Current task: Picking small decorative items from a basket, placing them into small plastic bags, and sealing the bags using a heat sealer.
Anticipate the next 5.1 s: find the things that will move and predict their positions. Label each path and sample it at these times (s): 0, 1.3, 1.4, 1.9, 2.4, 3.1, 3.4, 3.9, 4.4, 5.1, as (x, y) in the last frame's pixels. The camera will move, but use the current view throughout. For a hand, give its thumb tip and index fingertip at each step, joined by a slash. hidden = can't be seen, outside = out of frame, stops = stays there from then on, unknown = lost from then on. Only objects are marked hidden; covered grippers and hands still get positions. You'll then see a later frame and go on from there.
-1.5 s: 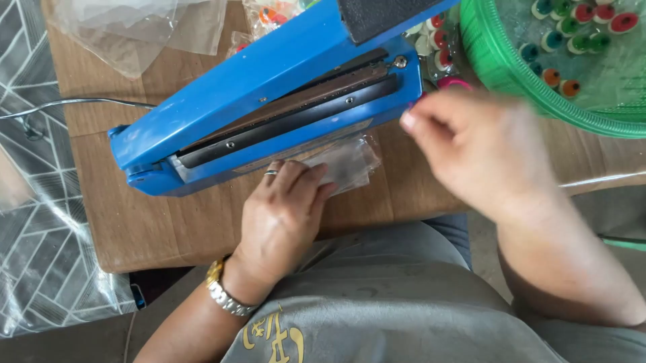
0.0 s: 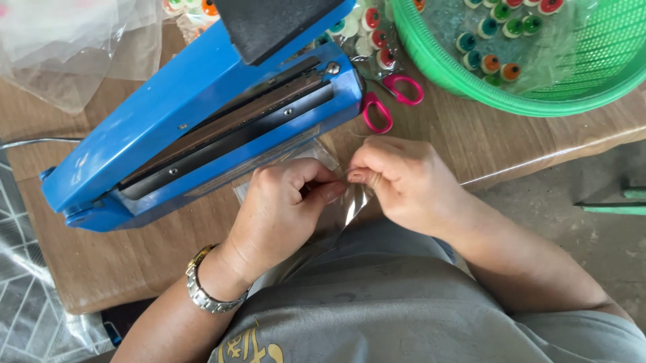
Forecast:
small clear plastic bag: (345, 207) (356, 183) (354, 185) (349, 176) (345, 179) (348, 195) (355, 193) (366, 196) (365, 192) (359, 179)
teal eyeball candy: (488, 27) (387, 131) (383, 143) (375, 148) (355, 142) (344, 167) (353, 171) (367, 178) (355, 180) (354, 174)
left hand: (340, 186)/(340, 192) (348, 160)/(352, 167) (349, 162)/(353, 164) (349, 159)/(349, 162) (346, 153)/(354, 138) (362, 183)/(361, 164) (367, 184)/(364, 169) (372, 196)/(375, 175) (371, 194)/(377, 178) (357, 177)/(357, 165)
right hand: (356, 168)/(359, 177) (399, 135)/(382, 122) (395, 148)/(370, 139) (385, 158)/(371, 136) (357, 150)/(365, 138) (352, 178)/(349, 161) (356, 189)/(352, 176) (364, 195)/(364, 171) (363, 189)/(359, 184) (459, 50)/(469, 31)

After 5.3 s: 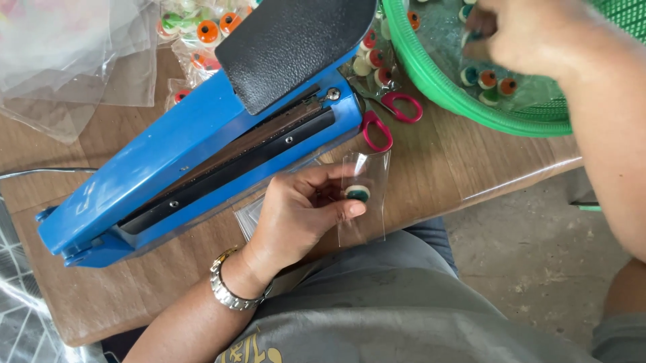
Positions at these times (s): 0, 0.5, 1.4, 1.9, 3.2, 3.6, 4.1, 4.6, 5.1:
small clear plastic bag: (363, 200) (363, 191) (364, 202) (361, 201) (358, 203) (353, 207) (354, 205) (356, 203) (350, 209)
teal eyeball candy: (356, 195) (353, 187) (358, 194) (357, 192) (357, 207) (353, 214) (353, 209) (353, 207) (350, 228)
teal eyeball candy: (471, 40) (395, 142) (374, 172) (365, 171) (354, 177) (348, 178) (352, 175) (352, 170) (342, 190)
left hand: (364, 210)/(359, 168) (354, 198)/(356, 140) (365, 205)/(370, 163) (363, 204)/(364, 162) (358, 200)/(369, 206) (356, 199)/(356, 210) (352, 203)/(350, 200) (355, 205)/(357, 205) (365, 220)/(352, 214)
right hand: (466, 53)/(475, 37) (404, 154)/(386, 141) (392, 163)/(382, 162) (380, 188)/(371, 158) (359, 176)/(360, 174) (353, 177)/(360, 179) (353, 168)/(358, 171) (345, 174)/(355, 165) (340, 188)/(345, 187)

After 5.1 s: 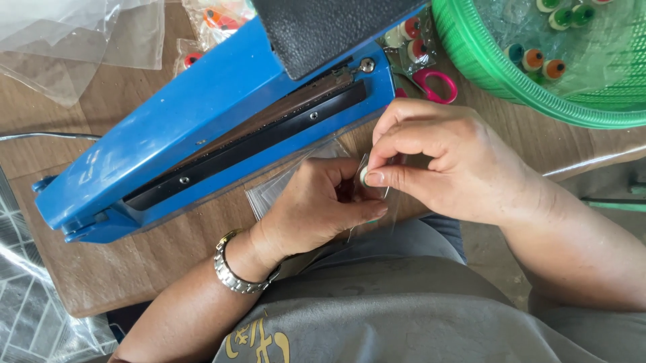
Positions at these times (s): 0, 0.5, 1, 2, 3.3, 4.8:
small clear plastic bag: (373, 197) (372, 198) (383, 171) (380, 189) (385, 183) (380, 164)
teal eyeball candy: (370, 217) (362, 222) (381, 197) (369, 216) (367, 213) hidden
teal eyeball candy: (365, 175) (367, 177) (381, 156) (370, 165) (384, 182) (369, 173)
left hand: (387, 210)/(374, 202) (389, 208)/(384, 157) (385, 195)/(380, 195) (383, 205)/(372, 189) (385, 197)/(401, 176) (381, 194)/(394, 154)
right hand: (365, 174)/(371, 173) (366, 170)/(376, 170) (380, 142)/(395, 140) (365, 150)/(381, 155) (388, 171)/(374, 165) (508, 11)/outside

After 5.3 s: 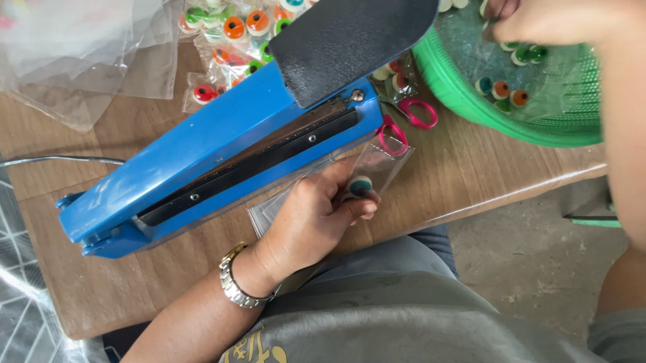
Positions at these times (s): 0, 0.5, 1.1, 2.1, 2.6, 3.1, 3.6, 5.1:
small clear plastic bag: (371, 176) (374, 185) (370, 178) (368, 177) (368, 184) (370, 176) (361, 173) (279, 178)
teal eyeball candy: hidden hidden hidden (367, 204) (373, 210) (380, 203) (364, 198) (295, 212)
teal eyeball candy: (359, 187) (366, 194) (359, 193) (368, 187) (371, 199) (376, 187) hidden (286, 186)
teal eyeball candy: (489, 12) (397, 151) (372, 179) (368, 169) (367, 181) (370, 171) (362, 171) (273, 165)
left hand: (372, 203)/(382, 158) (377, 214)/(387, 166) (380, 200)/(376, 192) (359, 215)/(364, 200) (377, 220)/(365, 217) (381, 207)/(362, 205) (366, 183)/(366, 179) (286, 194)/(300, 189)
right hand: (488, 35)/(518, 15) (400, 170)/(390, 146) (390, 181)/(402, 132) (372, 166)/(369, 155) (373, 169)/(367, 161) (372, 160)/(369, 151) (375, 149)/(366, 143) unknown

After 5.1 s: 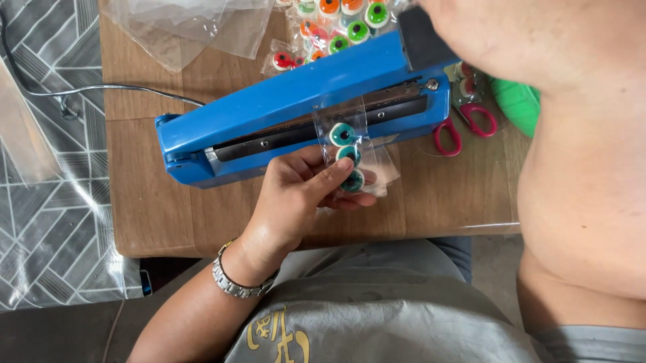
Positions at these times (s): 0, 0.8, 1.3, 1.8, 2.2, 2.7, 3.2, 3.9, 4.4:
blue heat sealer: hidden hidden (302, 123) (301, 122) (301, 124) (301, 124) (301, 119) (301, 103) (305, 107)
left hand: (349, 162)/(359, 163) (355, 180)/(362, 173) (356, 181)/(364, 172) (356, 177)/(362, 175) (354, 174)/(363, 172) (354, 173)/(365, 174) (354, 174)/(365, 170) (353, 173)/(364, 171) (352, 173)/(361, 177)

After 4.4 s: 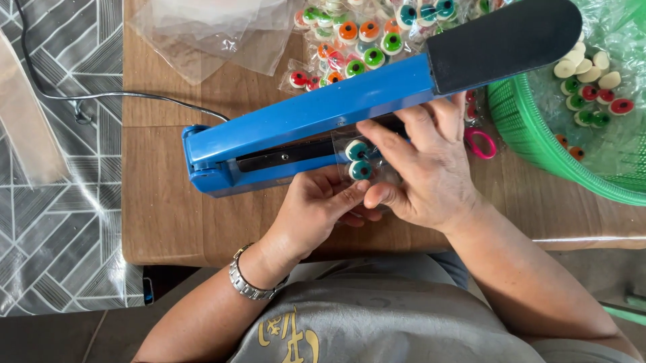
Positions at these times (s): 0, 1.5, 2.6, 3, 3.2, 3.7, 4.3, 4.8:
small clear plastic bag: (358, 163) (389, 182) (540, 101) hidden hidden hidden hidden hidden
teal eyeball candy: (360, 170) (382, 197) hidden hidden hidden hidden hidden hidden
teal eyeball candy: (356, 151) (391, 183) hidden hidden hidden hidden hidden hidden
small clear plastic bag: hidden hidden (383, 194) (383, 194) (388, 191) (410, 190) (467, 197) (479, 193)
left hand: (367, 185)/(374, 190) (387, 214)/(380, 220) (394, 241)/(397, 215) (364, 211)/(363, 195) (362, 216)/(367, 207) (394, 236)/(385, 200) (443, 186)/(440, 192) (434, 183)/(438, 185)
right hand: (369, 207)/(359, 125) (385, 203)/(405, 129) (529, 118)/(550, 92) (470, 154)/(473, 137) (448, 183)/(448, 171) (414, 192)/(423, 166) (461, 188)/(469, 177) (483, 178)/(496, 166)

